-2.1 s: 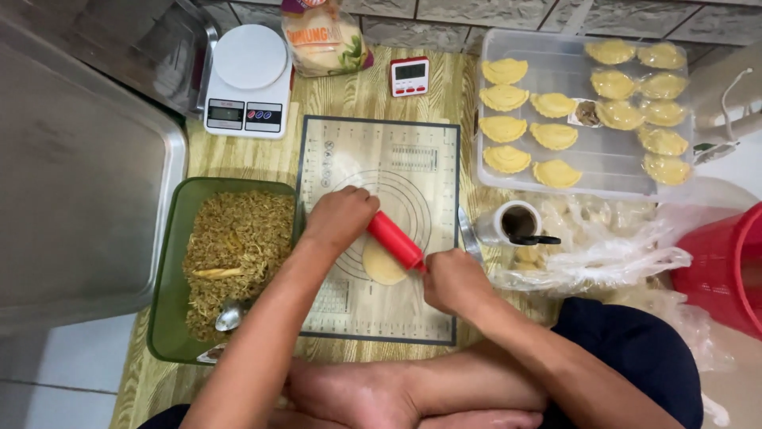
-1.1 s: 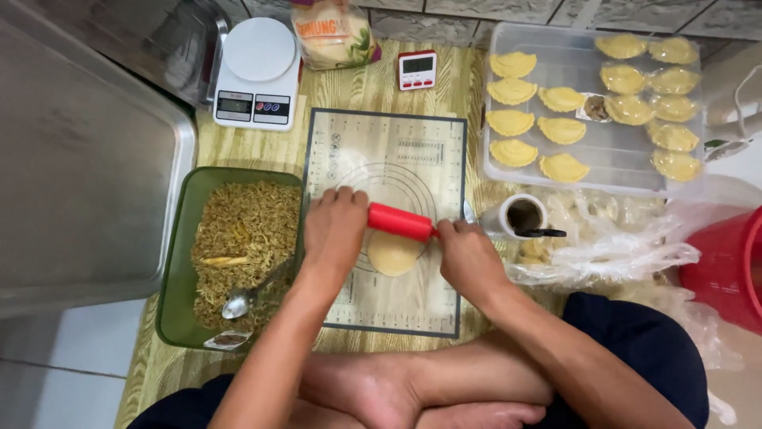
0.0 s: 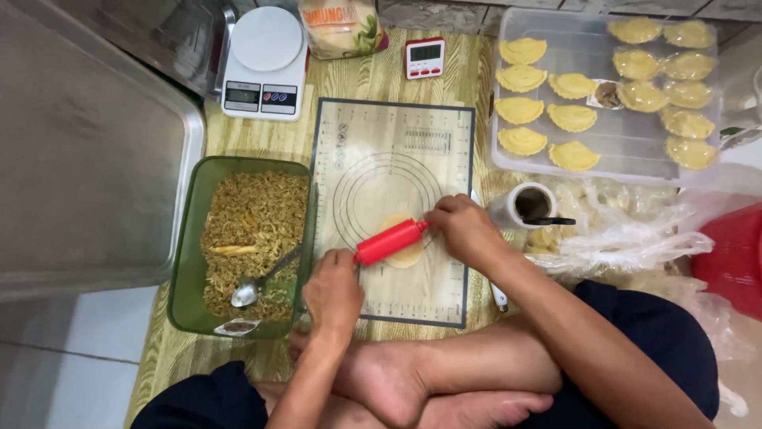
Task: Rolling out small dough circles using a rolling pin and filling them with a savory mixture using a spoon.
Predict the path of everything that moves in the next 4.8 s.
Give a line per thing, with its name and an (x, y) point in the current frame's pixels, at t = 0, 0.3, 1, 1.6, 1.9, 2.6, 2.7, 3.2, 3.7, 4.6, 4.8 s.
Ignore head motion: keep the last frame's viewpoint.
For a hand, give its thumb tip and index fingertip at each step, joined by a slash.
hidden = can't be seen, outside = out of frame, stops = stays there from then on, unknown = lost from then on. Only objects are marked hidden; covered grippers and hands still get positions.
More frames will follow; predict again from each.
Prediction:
red rolling pin: (388, 242) (408, 271) (412, 247) (399, 250) (386, 230) (404, 230) (411, 245) (411, 229) (398, 247) (396, 253) (409, 281)
left hand: (349, 272)/(349, 266) (370, 307)/(369, 298) (375, 287)/(380, 284) (365, 287)/(365, 283) (358, 268)/(357, 269) (363, 254)/(368, 249) (366, 272)/(371, 263) (373, 215)/(374, 208) (355, 246)/(357, 253) (352, 266)/(354, 266) (362, 304)/(365, 297)
right hand: (439, 225)/(432, 226) (457, 248)/(445, 252) (452, 219)/(443, 218) (442, 223)/(430, 216) (421, 202)/(415, 202) (443, 220)/(440, 215) (449, 239)/(448, 236) (458, 262)/(456, 252) (443, 252)/(444, 249) (443, 246)/(444, 241) (457, 266)/(455, 268)

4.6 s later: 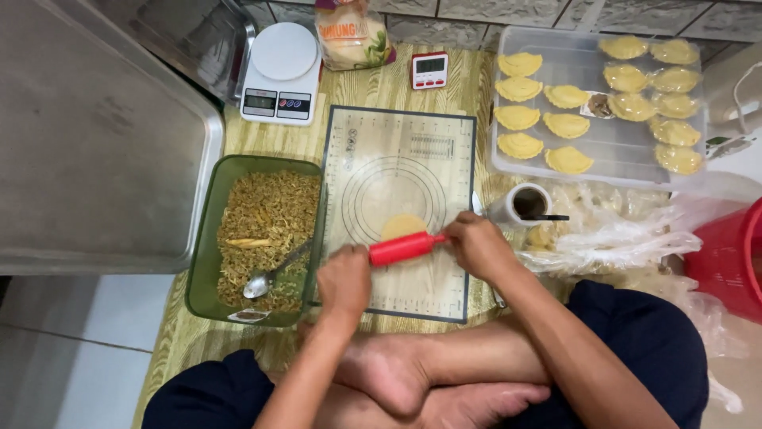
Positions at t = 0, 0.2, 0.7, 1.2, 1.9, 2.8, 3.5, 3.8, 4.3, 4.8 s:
red rolling pin: (400, 249) (412, 276) (403, 229) (419, 202) (419, 257) (413, 253) (423, 269) (432, 238) (481, 214) (464, 200)
green container of filling: (257, 241) (257, 241) (257, 241) (257, 241) (257, 241) (257, 241) (257, 241) (257, 241) (282, 230) (290, 237)
left hand: (357, 261)/(359, 262) (366, 298)/(369, 292) (359, 224)/(365, 221) (384, 181)/(397, 170) (372, 274)/(376, 274) (363, 265)/(369, 261) (376, 264)/(382, 266) (372, 226)/(378, 217) (339, 286)/(330, 284) (355, 275)/(349, 275)
right hand: (445, 242)/(446, 238) (459, 262)/(457, 264) (453, 251)/(451, 248) (454, 246)/(455, 244) (474, 255)/(462, 254) (472, 261)/(462, 257) (476, 284)/(469, 275) (459, 282)/(463, 280) (479, 257)/(507, 273) (449, 261)/(450, 255)

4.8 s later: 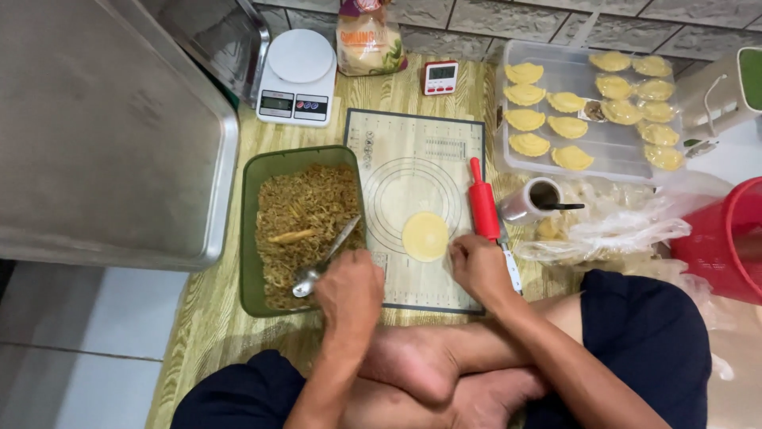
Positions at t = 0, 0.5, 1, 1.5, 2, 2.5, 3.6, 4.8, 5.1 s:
yellow dough circle: (425, 236) (425, 236) (425, 236) (416, 233) (417, 232) (419, 233) (399, 240) (281, 229) (281, 231)
green container of filling: (304, 230) (324, 235) (330, 233) stops
left hand: (369, 267)/(363, 267) (387, 273)/(384, 270) (393, 278)/(388, 269) (388, 279)/(387, 273) (407, 280)/(393, 277) (409, 281)/(393, 277) (350, 228)/(397, 239) (246, 220)/(274, 203) (252, 220)/(276, 202)
right hand: (454, 253)/(453, 248) (443, 225)/(440, 213) (431, 219)/(428, 209) (428, 215)/(430, 215) (428, 215)/(429, 214) (425, 221)/(426, 218) (417, 231)/(408, 223) (354, 233)/(364, 242) (353, 233)/(359, 244)

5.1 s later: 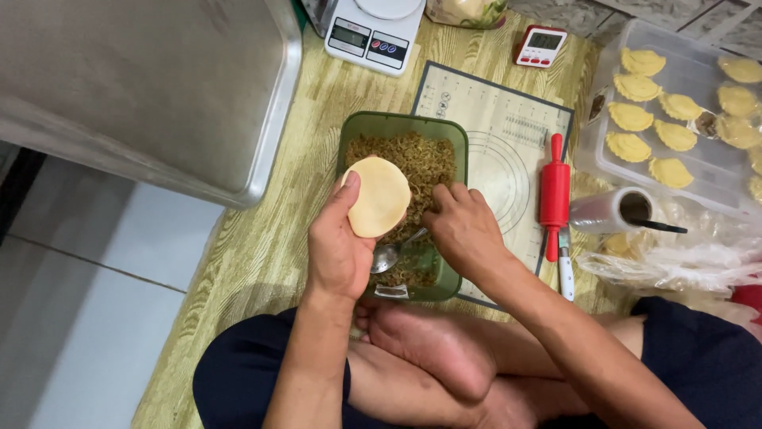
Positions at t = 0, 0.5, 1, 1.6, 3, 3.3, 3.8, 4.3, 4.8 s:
yellow dough circle: (376, 197) (372, 197) (380, 198) (383, 199) (391, 206) (401, 208) stops
metal spoon: (404, 244) (413, 259) (436, 246) (455, 248) (460, 279) (459, 270) (452, 297) (448, 286) (454, 278)
left hand: (349, 178)/(370, 162) (343, 179)/(365, 161) (354, 180)/(374, 163) (364, 186)/(386, 164) (378, 195)/(394, 174) (389, 198)/(406, 182) (391, 197)/(408, 182) (391, 197)/(399, 182) (392, 197)/(400, 182)
right hand: (431, 213)/(434, 225) (431, 269)/(432, 272) (458, 259)/(442, 256) (476, 273)/(464, 256) (500, 292)/(479, 283) (485, 292)/(474, 275) (469, 333)/(456, 301) (474, 292)/(470, 298) (473, 296)/(471, 294)

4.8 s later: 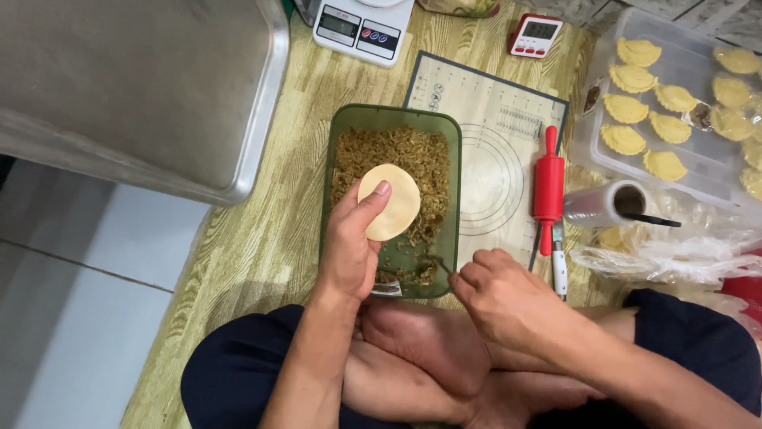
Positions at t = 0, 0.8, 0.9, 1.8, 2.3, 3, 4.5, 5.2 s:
yellow dough circle: (388, 201) (382, 200) (379, 200) (419, 219) (418, 209) (424, 213) (420, 233) (382, 207)
metal spoon: (445, 269) (442, 272) (445, 267) (479, 215) (460, 231) (467, 234) (495, 224) (488, 237)
left hand: (382, 189)/(389, 174) (375, 186)/(381, 172) (371, 186)/(377, 172) (389, 199)/(421, 190) (410, 208)/(424, 191) (411, 214)/(429, 192) (428, 251)/(433, 214) (396, 219)/(394, 190)
right hand: (464, 287)/(462, 285) (478, 277)/(462, 279) (482, 268)/(469, 267) (523, 241)/(510, 221) (486, 279)/(474, 257) (495, 284)/(489, 266) (536, 265)/(534, 244) (511, 260)/(510, 251)

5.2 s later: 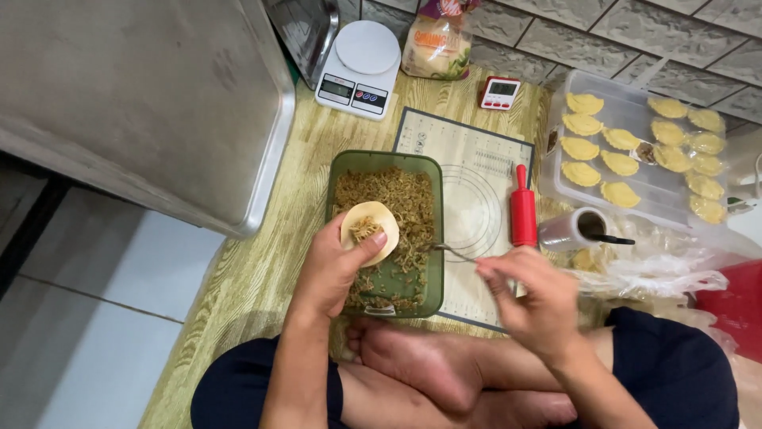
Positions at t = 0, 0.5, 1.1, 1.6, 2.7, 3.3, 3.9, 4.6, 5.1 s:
yellow dough circle: (369, 234) (376, 239) (379, 239) (380, 238) (384, 244) (396, 254) (373, 242) (389, 248) (395, 254)
metal spoon: (458, 254) (426, 274) (428, 287) (432, 289) (486, 241) (460, 235) (465, 239) (430, 258) (436, 259)
left hand: (381, 242)/(379, 219) (387, 246)/(387, 225) (389, 246)/(388, 221) (394, 239)/(386, 217) (368, 217)/(387, 216) (407, 242)/(399, 232) (371, 234)/(371, 221) (394, 255)/(391, 222) (404, 265)/(398, 227)
right hand: (480, 273)/(478, 264) (439, 308)/(426, 288) (448, 309)/(435, 300) (450, 290)/(444, 289) (530, 222)/(518, 222) (486, 221)/(474, 223) (497, 230)/(489, 232) (439, 258)/(444, 255) (446, 258)/(449, 246)

